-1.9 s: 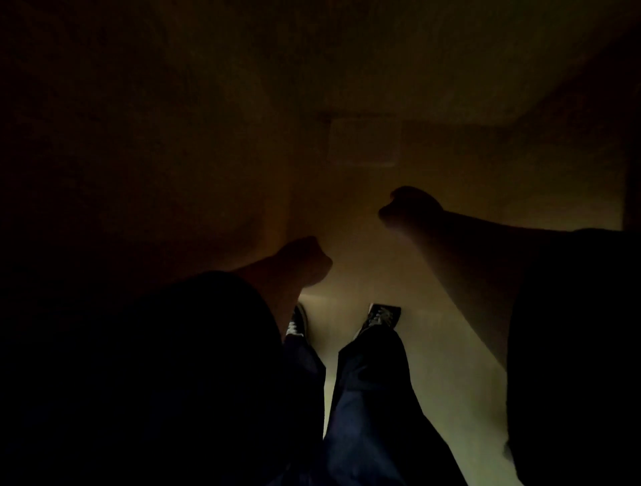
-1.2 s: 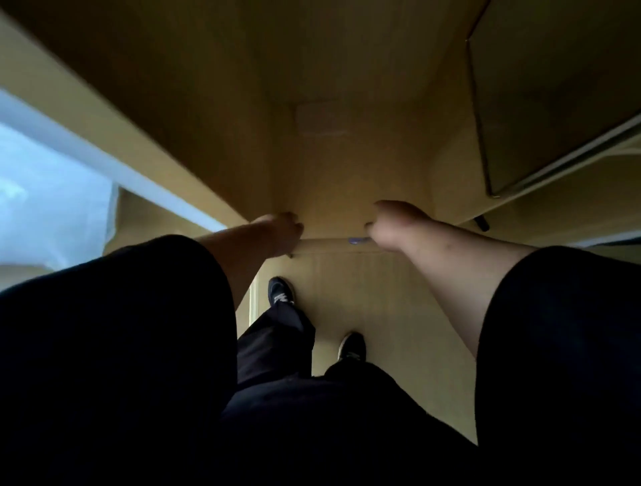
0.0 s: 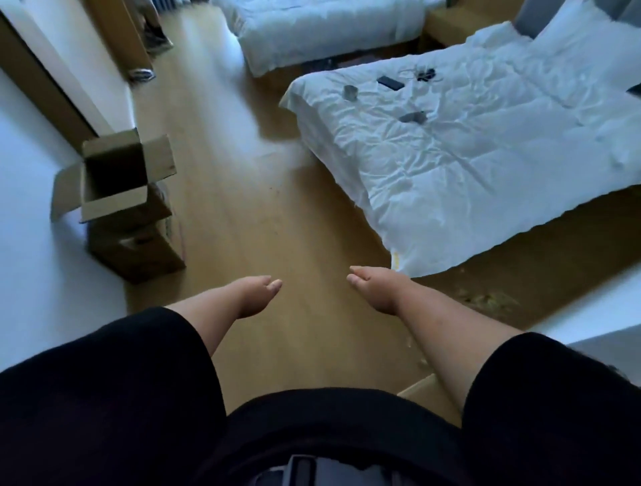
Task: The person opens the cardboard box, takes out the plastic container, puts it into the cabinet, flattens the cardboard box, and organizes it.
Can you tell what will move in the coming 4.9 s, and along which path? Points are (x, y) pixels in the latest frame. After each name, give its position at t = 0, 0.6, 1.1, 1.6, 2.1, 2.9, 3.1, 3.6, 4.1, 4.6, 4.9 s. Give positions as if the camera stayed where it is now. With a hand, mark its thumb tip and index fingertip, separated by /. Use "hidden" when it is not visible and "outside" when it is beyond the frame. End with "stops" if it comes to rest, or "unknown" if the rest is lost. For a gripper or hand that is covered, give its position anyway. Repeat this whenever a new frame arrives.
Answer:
open empty cardboard box: (118, 180) (118, 180) (118, 180) (118, 180) (118, 180) (118, 180) (118, 180) (118, 180) (100, 186) (94, 159) (105, 133)
left hand: (279, 283)/(267, 277) (208, 235)/(203, 241) (165, 195)/(166, 205) (102, 141)/(107, 152) (81, 135)/(86, 150) (82, 165)/(89, 177) (73, 173)/(74, 188) (86, 207)/(79, 229) (78, 200)/(75, 213) (57, 156)/(65, 156) (63, 122)/(68, 119)
right hand: (349, 277)/(352, 269) (262, 203)/(266, 200) (206, 161)/(207, 158) (151, 111)/(157, 110) (118, 97)/(118, 101) (98, 113)/(95, 119) (89, 121)/(89, 126) (99, 135)/(95, 136) (94, 132)/(92, 132) (86, 109)/(86, 108) (100, 81)/(102, 81)

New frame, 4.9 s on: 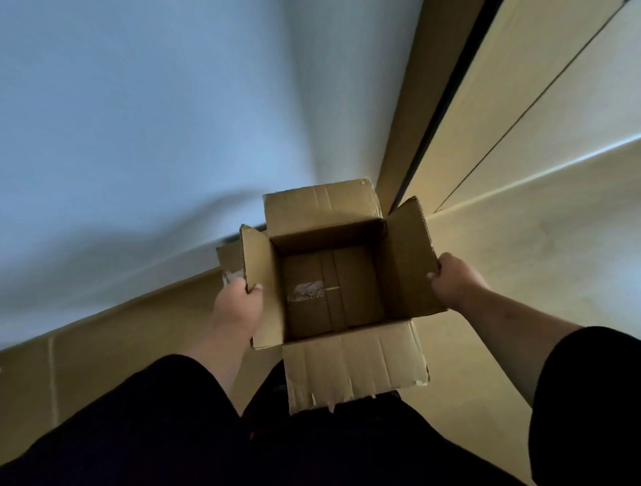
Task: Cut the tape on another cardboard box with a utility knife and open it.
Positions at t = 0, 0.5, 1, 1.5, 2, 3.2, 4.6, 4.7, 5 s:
open empty cardboard box: (333, 289) (442, 303) (428, 294) (407, 290) (408, 289) (408, 289) hidden hidden hidden
yellow utility knife: hidden (341, 256) (341, 256) (341, 256) (341, 256) (333, 252) (244, 293) (242, 292) (247, 285)
left hand: (255, 285)/(249, 299) (381, 292)/(373, 304) (392, 303)/(382, 312) (383, 301)/(373, 310) (369, 293)/(367, 301) (216, 305)/(219, 315) (225, 278)/(228, 286) stops
right hand: (433, 271)/(438, 270) (556, 302)/(563, 300) (502, 292)/(506, 289) (461, 288)/(463, 285) (428, 272)/(436, 259) (332, 262)/(341, 256) (249, 302)/(236, 289) (248, 300)/(236, 288) (248, 289)/(247, 294)

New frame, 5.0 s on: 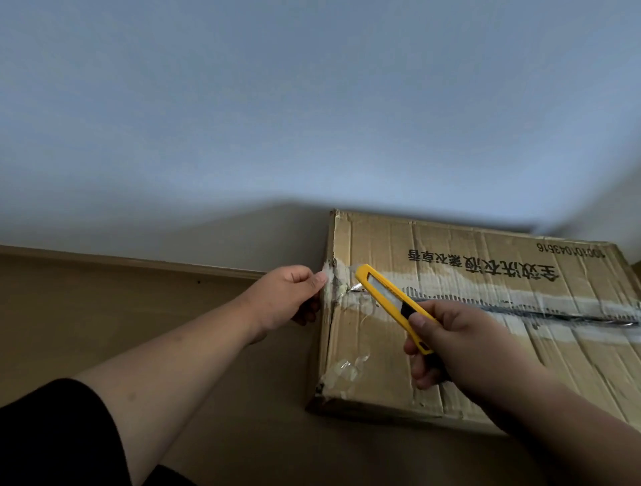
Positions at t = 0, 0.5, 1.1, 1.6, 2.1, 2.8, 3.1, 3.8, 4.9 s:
yellow utility knife: (399, 308) (389, 307) (368, 306) (354, 320) (353, 315) (348, 319) (350, 338) (363, 387) (423, 301)
left hand: (324, 274)/(320, 297) (320, 281)/(319, 304) (320, 282)/(320, 303) (319, 279)/(317, 303) (321, 279)/(317, 304) (322, 279)/(325, 301) (322, 282)/(322, 303) (318, 282)/(312, 306) (341, 303)/(316, 284)
right hand: (411, 317)/(400, 330) (390, 317)/(385, 281) (364, 316)/(362, 271) (345, 331)/(349, 270) (346, 327)/(350, 269) (337, 329)/(341, 279) (337, 348)/(337, 309) (342, 404)/(345, 325) (450, 309)/(431, 297)

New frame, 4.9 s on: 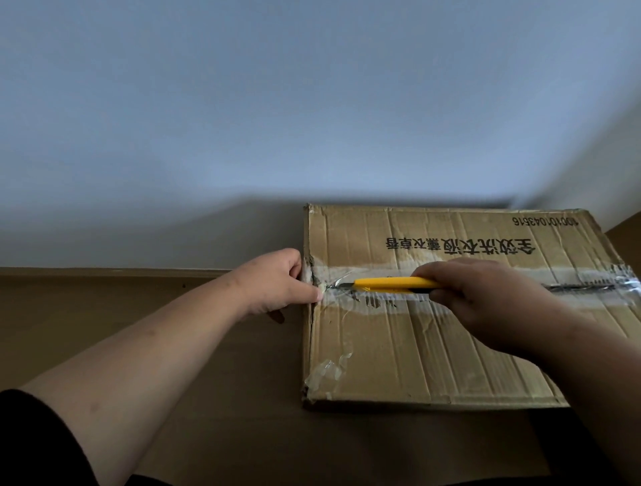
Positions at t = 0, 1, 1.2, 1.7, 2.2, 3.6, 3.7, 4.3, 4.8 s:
yellow utility knife: (403, 285) (412, 270) (415, 277) (408, 282) (399, 286) (383, 281) (387, 282) (381, 279) (380, 278)
left hand: (321, 294)/(294, 278) (308, 246)/(308, 252) (309, 247)/(308, 253) (316, 241)/(304, 258) (308, 239)/(299, 254) (312, 237)/(307, 253) stops
right hand: (428, 291)/(408, 280) (437, 282)/(417, 269) (438, 287)/(420, 277) (432, 291)/(415, 278) (423, 293)/(401, 276) (407, 285)/(383, 261) (412, 287)/(389, 266) (405, 284)/(384, 265) (402, 280)/(382, 262)

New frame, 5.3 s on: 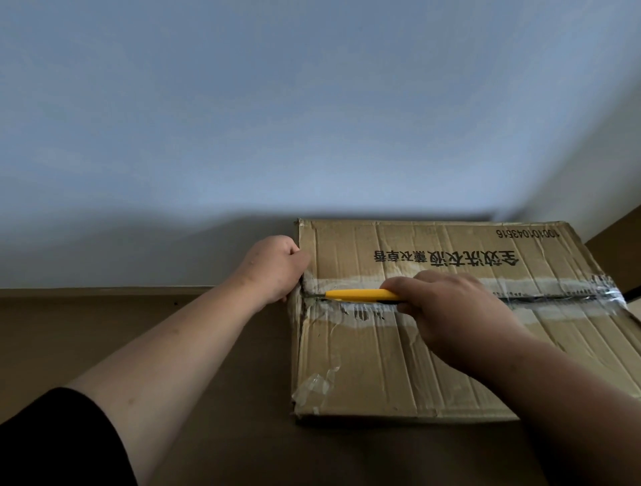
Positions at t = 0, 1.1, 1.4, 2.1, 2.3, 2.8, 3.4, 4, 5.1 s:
yellow utility knife: (372, 296) (414, 299) (441, 301) (488, 308) (489, 309) (495, 312) (528, 319) (542, 320) (634, 323)
left hand: (301, 252)/(294, 269) (300, 251)/(294, 267) (300, 252)/(296, 268) (346, 259)/(326, 238) (401, 293)/(385, 242) (414, 297)/(403, 249) (454, 300)/(446, 254) (460, 302)/(451, 255) (527, 318)/(518, 271)
right hand: (396, 294)/(377, 277) (439, 305)/(416, 290) (483, 322)/(455, 294) (532, 330)/(505, 297) (530, 330)/(505, 297) (533, 334)/(510, 300) (570, 350)/(547, 313) (572, 338)/(552, 313) outside

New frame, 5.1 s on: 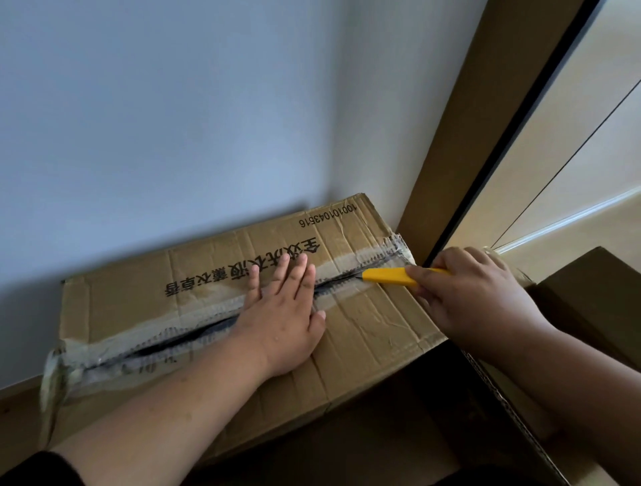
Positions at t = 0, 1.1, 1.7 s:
yellow utility knife: (404, 276) (491, 254) (442, 261)
left hand: (322, 303)/(312, 258) (359, 313)/(352, 268) (381, 311)/(368, 264)
right hand: (425, 287)/(417, 272) (506, 268)/(492, 248) (454, 261)/(438, 241)

